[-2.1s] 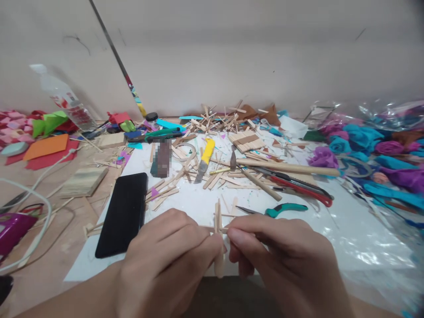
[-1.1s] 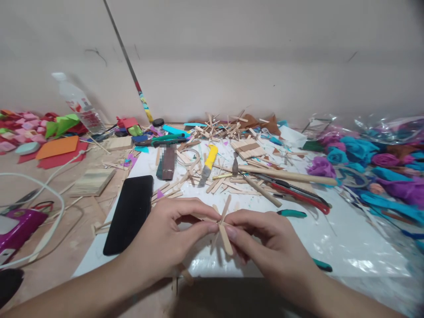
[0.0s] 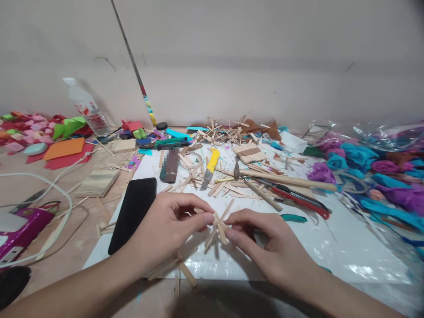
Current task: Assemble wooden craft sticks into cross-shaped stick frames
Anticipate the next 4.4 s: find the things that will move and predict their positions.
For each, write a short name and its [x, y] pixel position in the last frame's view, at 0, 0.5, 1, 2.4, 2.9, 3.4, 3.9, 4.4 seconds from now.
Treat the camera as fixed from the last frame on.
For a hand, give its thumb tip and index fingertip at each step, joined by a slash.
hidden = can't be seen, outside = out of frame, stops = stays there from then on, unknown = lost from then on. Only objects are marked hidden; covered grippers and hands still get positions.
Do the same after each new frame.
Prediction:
small crossed craft-stick frame: [219, 224] [221, 206] [222, 207] [224, 194] [188, 147] [182, 111] hidden hidden
left hand: [215, 217]/[215, 218] [206, 189]/[206, 197] [211, 206]/[209, 206] [212, 203]/[213, 204] [185, 148]/[183, 156] [185, 115]/[182, 113] [175, 132]/[173, 128] [176, 199]/[176, 190]
right hand: [226, 229]/[227, 234] [232, 213]/[235, 236] [234, 207]/[231, 211] [236, 190]/[230, 190] unknown

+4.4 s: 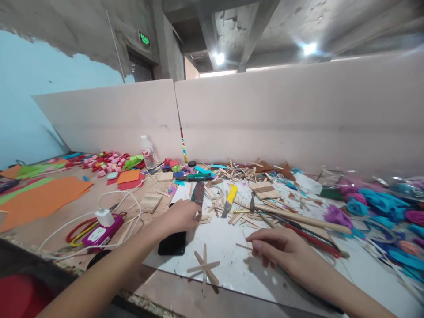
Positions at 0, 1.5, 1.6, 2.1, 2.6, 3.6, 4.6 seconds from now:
small crossed craft-stick frame: hidden [230, 219] [231, 219] [233, 215] [228, 218] [218, 223] [213, 226]
small hammer with long wooden handle: [299, 218] [299, 218] [299, 218] [299, 218] [299, 218] hidden [278, 197]
left hand: [202, 222]/[201, 215] [229, 220]/[230, 232] [230, 221]/[230, 233] [227, 211]/[224, 219] [209, 168]/[207, 164] [216, 220]/[220, 224] [211, 214]/[213, 218]
right hand: [250, 240]/[245, 246] [235, 223]/[229, 229] [236, 224]/[229, 229] [237, 213]/[235, 219] [247, 180]/[248, 176] [234, 202]/[232, 194] [283, 207]/[282, 199]

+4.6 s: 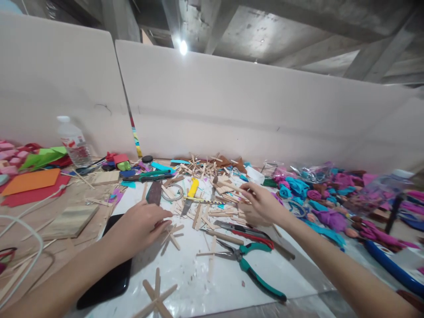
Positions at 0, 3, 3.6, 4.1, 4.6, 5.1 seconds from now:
small bunch of flat craft sticks: hidden [208, 230] [199, 231] [202, 228] [182, 212] hidden
small hammer with long wooden handle: [235, 189] [253, 194] stops
left hand: [168, 221]/[171, 224] [212, 231]/[210, 230] [210, 234]/[210, 234] [210, 239]/[201, 240] [184, 209]/[184, 211] [195, 253]/[192, 259]
right hand: [239, 198]/[238, 191] [208, 219]/[205, 219] [217, 226]/[206, 224] [210, 237]/[211, 241] [228, 228]/[232, 234] [245, 253]/[241, 247]

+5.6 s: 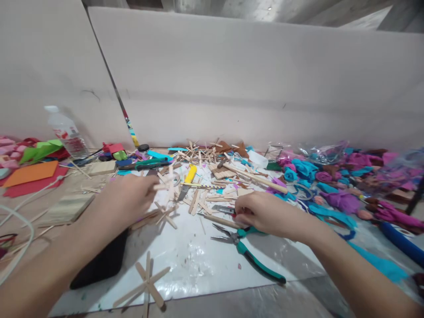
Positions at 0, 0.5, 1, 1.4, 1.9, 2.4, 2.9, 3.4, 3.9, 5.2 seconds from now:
small bunch of flat craft sticks: hidden hidden hidden hidden hidden [183, 197] [186, 218] [183, 217] [181, 214] [187, 287]
single flat craft stick: hidden hidden hidden hidden hidden [206, 213] [204, 214] [205, 219] [202, 220] outside
left hand: [154, 191]/[157, 193] [181, 203]/[169, 215] [183, 198]/[173, 212] [181, 195]/[166, 210] [183, 196]/[166, 211] [186, 206]/[192, 204] [201, 232]/[187, 238] [193, 231]/[186, 241] [195, 220]/[171, 231] [170, 296]/[178, 304]
right hand: [242, 218]/[242, 224] [209, 209]/[208, 201] [221, 190]/[220, 188] [225, 206]/[224, 201] [202, 214]/[199, 214] [205, 206]/[207, 210] [201, 214]/[206, 217] [208, 223]/[206, 220] [208, 219]/[207, 219] outside

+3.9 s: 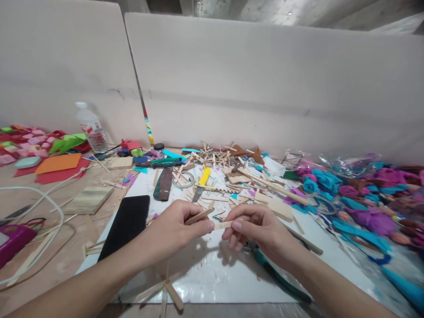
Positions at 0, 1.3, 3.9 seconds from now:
small bunch of flat craft sticks: [199, 216] [201, 291] [195, 254]
single flat craft stick: [223, 225] outside [229, 269]
left hand: [216, 225]/[192, 233] [189, 300]/[195, 310] [219, 289]/[212, 283]
right hand: [230, 225]/[227, 225] outside [230, 210]/[230, 201]

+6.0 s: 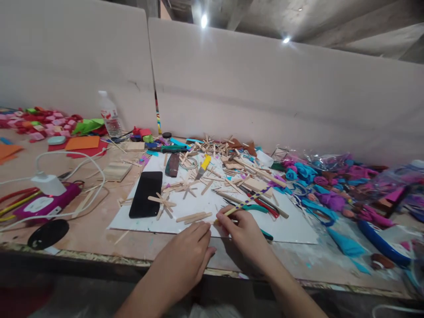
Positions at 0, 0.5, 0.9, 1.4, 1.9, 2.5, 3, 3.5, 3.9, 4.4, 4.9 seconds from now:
yellow and purple patterned pencil: [244, 204] [236, 204] [244, 204] [234, 205] [235, 204] [226, 201] [215, 206] [204, 211] [202, 209] [201, 206] [202, 205]
red and black utility knife: [262, 201] [262, 201] [262, 201] [262, 201] [262, 201] [262, 201] [256, 197] [259, 190] [235, 191] [231, 198] [232, 200]
left hand: [212, 249]/[215, 236] [215, 247]/[213, 238] [216, 249]/[214, 236] [213, 245]/[214, 239] [213, 242]/[213, 241] [237, 206]/[235, 209] [223, 192]/[226, 203] [211, 193]/[216, 207] [207, 192]/[211, 207] [206, 190]/[208, 204] [208, 192]/[210, 202]
right hand: [215, 212]/[216, 219] [218, 208]/[220, 218] [219, 209]/[222, 220] [211, 216]/[212, 209] [211, 218]/[212, 208] [213, 239]/[220, 247] [255, 198]/[254, 199] [255, 192]/[257, 184] [225, 194]/[224, 193] [226, 200]/[225, 200] [226, 202]/[223, 195]

